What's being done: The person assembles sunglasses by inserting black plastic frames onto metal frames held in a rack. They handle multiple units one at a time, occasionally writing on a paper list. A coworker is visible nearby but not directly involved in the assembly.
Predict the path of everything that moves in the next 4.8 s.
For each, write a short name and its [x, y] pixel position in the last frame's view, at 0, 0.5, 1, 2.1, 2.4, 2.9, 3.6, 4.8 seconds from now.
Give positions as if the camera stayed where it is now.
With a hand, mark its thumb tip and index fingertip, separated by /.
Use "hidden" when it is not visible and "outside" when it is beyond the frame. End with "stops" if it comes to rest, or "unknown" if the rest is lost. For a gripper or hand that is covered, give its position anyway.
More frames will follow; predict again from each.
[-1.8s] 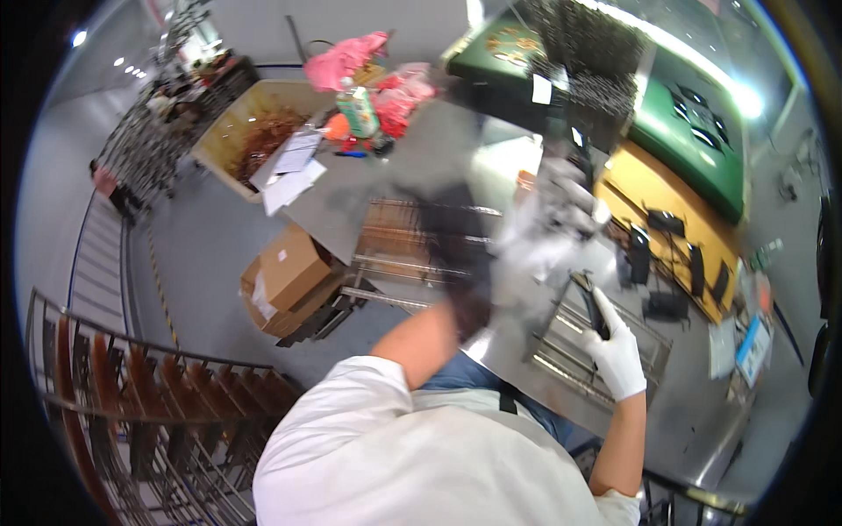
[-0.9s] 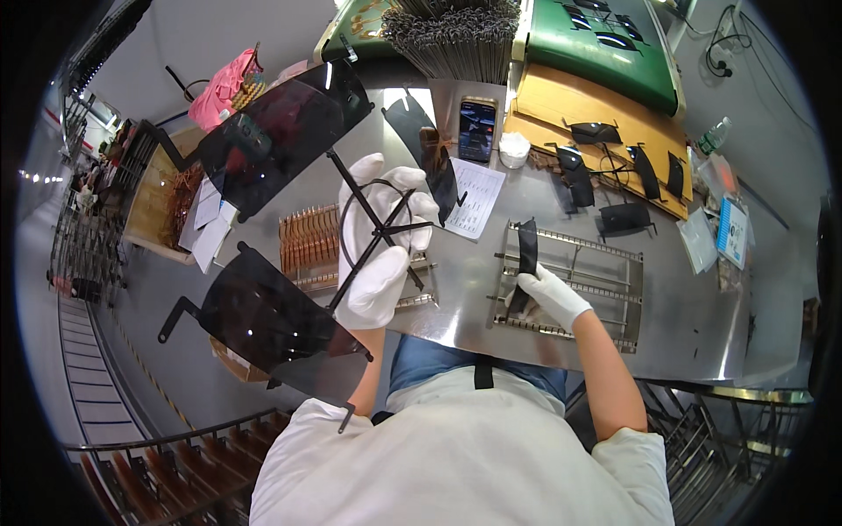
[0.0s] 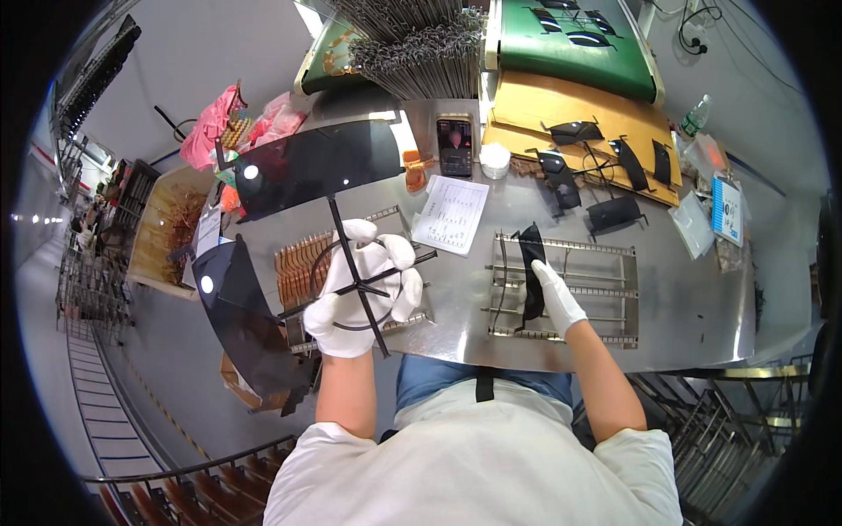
black cross-shaped lens sprue: [359, 284] [372, 281] [418, 319] [440, 333] [437, 370] hidden hidden hidden
black cross-shaped lens sprue: [599, 167] [599, 167] [599, 167] [599, 167] [599, 167] [599, 169] [598, 171] [603, 250]
dark sunglass lens: [531, 270] [513, 271] hidden hidden hidden hidden hidden hidden
dark sunglass lens: [318, 164] [331, 163] [457, 220] hidden hidden hidden hidden hidden
dark sunglass lens: [243, 316] [257, 314] [313, 253] [407, 235] [461, 342] hidden hidden hidden
left hand: [314, 307]/[358, 218] [334, 305]/[376, 219] [351, 288]/[450, 297] [425, 271]/[475, 336] [473, 377]/[460, 382] [430, 158]/[361, 74] [555, 295]/[545, 244] [607, 265]/[634, 210]
right hand: [531, 261]/[522, 255] [502, 267]/[510, 253] [480, 285]/[506, 208] [499, 273]/[523, 202] [491, 354]/[465, 292] [538, 262]/[524, 289] [615, 218]/[601, 193] [558, 269]/[568, 220]

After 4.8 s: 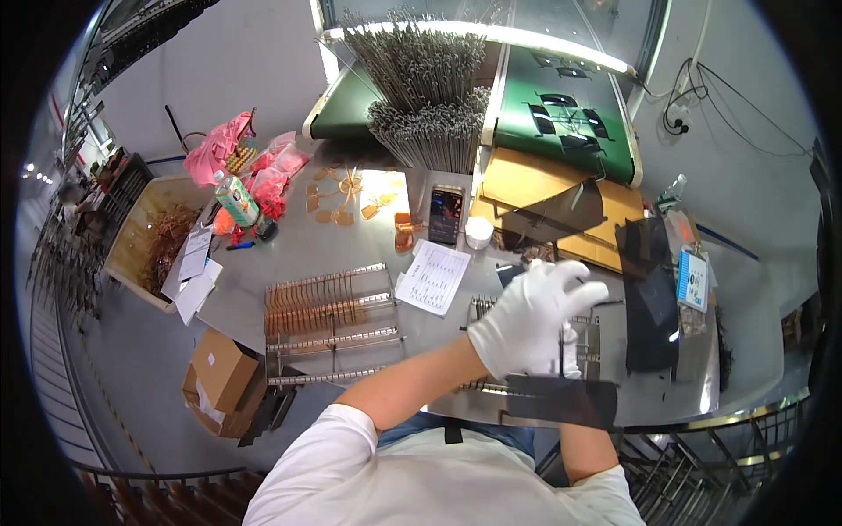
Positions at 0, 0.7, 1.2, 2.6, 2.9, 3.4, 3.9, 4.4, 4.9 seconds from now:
black cross-shaped lens sprue: [566, 316] [364, 268] [442, 310] [386, 340] [405, 341] [455, 401] [351, 206] hidden hidden
dark sunglass lens: hidden [413, 191] [515, 280] hidden hidden hidden hidden hidden hidden
dark sunglass lens: hidden [264, 182] [408, 208] [544, 317] [514, 339] hidden hidden hidden hidden
dark sunglass lens: hidden [280, 364] [330, 350] [319, 243] [334, 252] [483, 329] [527, 338] hidden hidden
left hand: [569, 328]/[593, 283] [359, 291]/[345, 200] [458, 314]/[471, 277] [321, 297]/[411, 354] [353, 297]/[432, 343] [489, 381]/[457, 419] [264, 239]/[296, 155] [542, 310]/[536, 269] [531, 348]/[528, 301]
right hand: [526, 332]/[537, 290] [504, 338]/[495, 340] [498, 334]/[537, 277] [539, 325]/[526, 346] [510, 332]/[502, 353] [500, 357]/[495, 307] [532, 332]/[517, 346] [517, 334]/[542, 311] [583, 173]/[575, 178]

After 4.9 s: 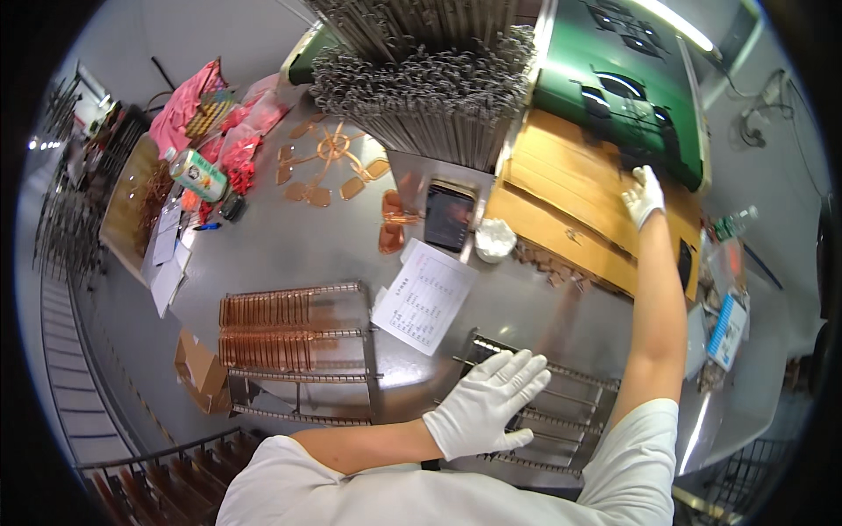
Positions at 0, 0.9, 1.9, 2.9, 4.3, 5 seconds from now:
black cross-shaped lens sprue: [628, 118] [530, 458] [273, 431] [306, 457] [348, 492] [239, 443]
dark sunglass lens: hidden [591, 440] [526, 397] hidden hidden hidden
dark sunglass lens: hidden [535, 347] [329, 423] [531, 393] hidden hidden
dark sunglass lens: hidden [403, 412] [130, 418] [257, 371] [538, 393] hidden
dark sunglass lens: hidden outside outside [187, 474] [269, 393] [603, 428]
left hand: [531, 429]/[543, 369] [547, 491]/[560, 403] [294, 499]/[226, 404] [262, 484]/[321, 419] [304, 437]/[403, 475] [218, 463]/[277, 464]
right hand: [642, 164]/[630, 164] [578, 489]/[613, 425] [513, 408]/[522, 388] [528, 401]/[514, 402] [528, 408]/[542, 387] [601, 434]/[568, 440]

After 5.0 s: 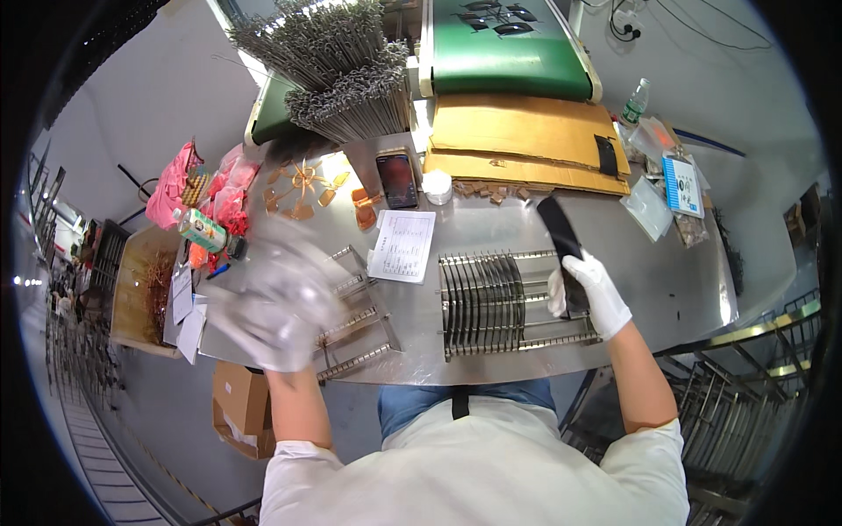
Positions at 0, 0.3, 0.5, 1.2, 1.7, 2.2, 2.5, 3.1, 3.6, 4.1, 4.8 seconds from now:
dark sunglass lens: [566, 252] [532, 272] [531, 289] hidden hidden hidden hidden hidden hidden hidden hidden
left hand: [260, 298]/[304, 280] [460, 233]/[450, 122] [457, 212]/[462, 175] [460, 358]/[445, 350] [469, 336]/[459, 331] [470, 336]/[461, 331] [470, 337]/[461, 331] [473, 338]/[460, 331] [473, 340]/[467, 330] [467, 354]/[460, 348] [316, 202]/[313, 202]
right hand: [566, 256]/[547, 279] [542, 281]/[529, 303] [525, 288]/[522, 296] [430, 424]/[405, 401] [408, 447]/[431, 459] [423, 436]/[441, 453] [480, 387]/[473, 368] [473, 402]/[467, 374] [441, 361]/[438, 334] [433, 339]/[428, 329] [426, 312]/[420, 299]

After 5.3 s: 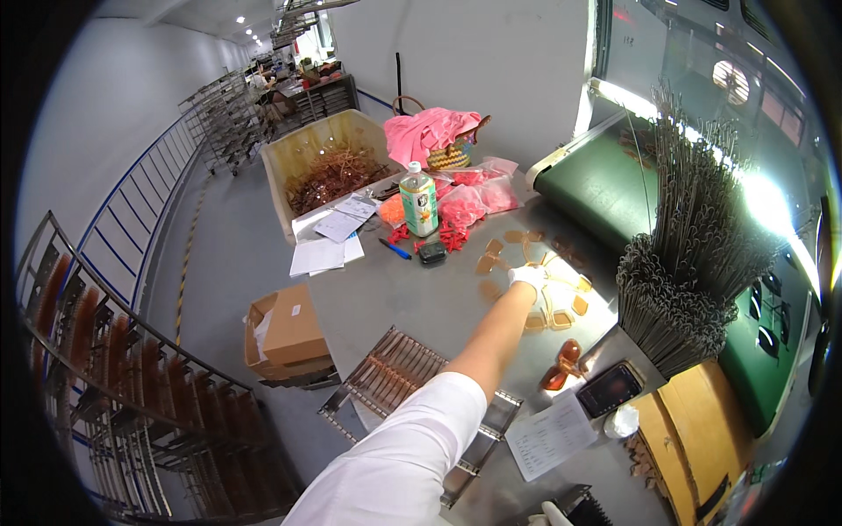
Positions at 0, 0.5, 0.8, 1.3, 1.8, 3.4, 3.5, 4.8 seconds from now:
amber lens cluster on sprue: [537, 276] [499, 279] [433, 359] [431, 381] [425, 373] stops
left hand: [542, 285]/[538, 277] [474, 280]/[467, 266] [416, 367]/[417, 351] [408, 388]/[411, 372] outside/[524, 517] [499, 506]/[506, 502] [499, 506]/[506, 502] [522, 474]/[535, 438]
right hand: [539, 518]/[550, 505] outside outside outside outside [465, 519]/[466, 522] stops

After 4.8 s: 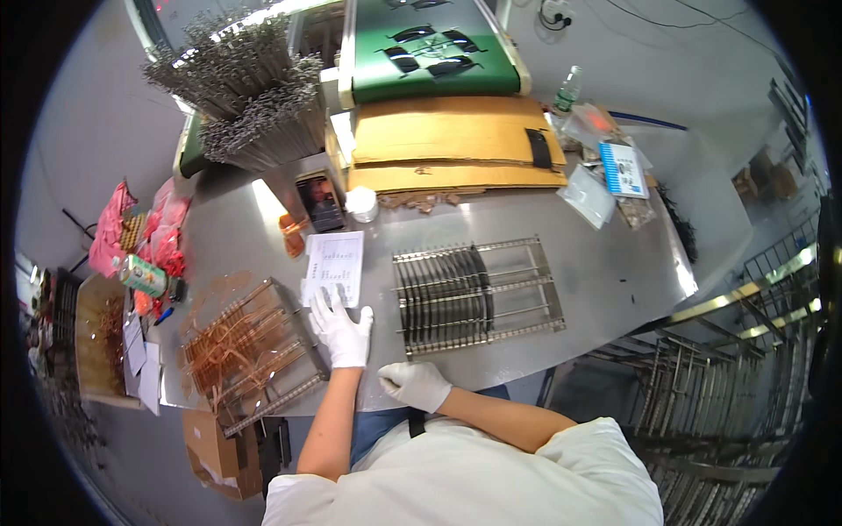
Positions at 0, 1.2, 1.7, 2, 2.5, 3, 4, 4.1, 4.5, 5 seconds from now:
blue pen: [163, 316] hidden [168, 317] [187, 309] [374, 324] [365, 302] [356, 312] [355, 311] [374, 320] [377, 330]
white paper form: [333, 270] [355, 303] [355, 303] [355, 303] [355, 303] [355, 303] [355, 303] [355, 303] [355, 303] [342, 310]
left hand: [367, 312]/[332, 287] [171, 313]/[169, 303] [170, 320]/[168, 315] [197, 312]/[194, 303] [354, 381]/[353, 366] [330, 377]/[324, 362] [343, 357]/[341, 352] [343, 356]/[341, 353] [339, 356]/[338, 351] [318, 340]/[314, 331]
right hand: [383, 378]/[383, 375] [385, 371]/[363, 352] [403, 353]/[386, 334] [354, 375]/[331, 345] [366, 321]/[360, 309] [357, 307]/[356, 310] [350, 315]/[349, 315] [348, 315]/[347, 315] [365, 322]/[362, 323] [366, 331]/[363, 328]

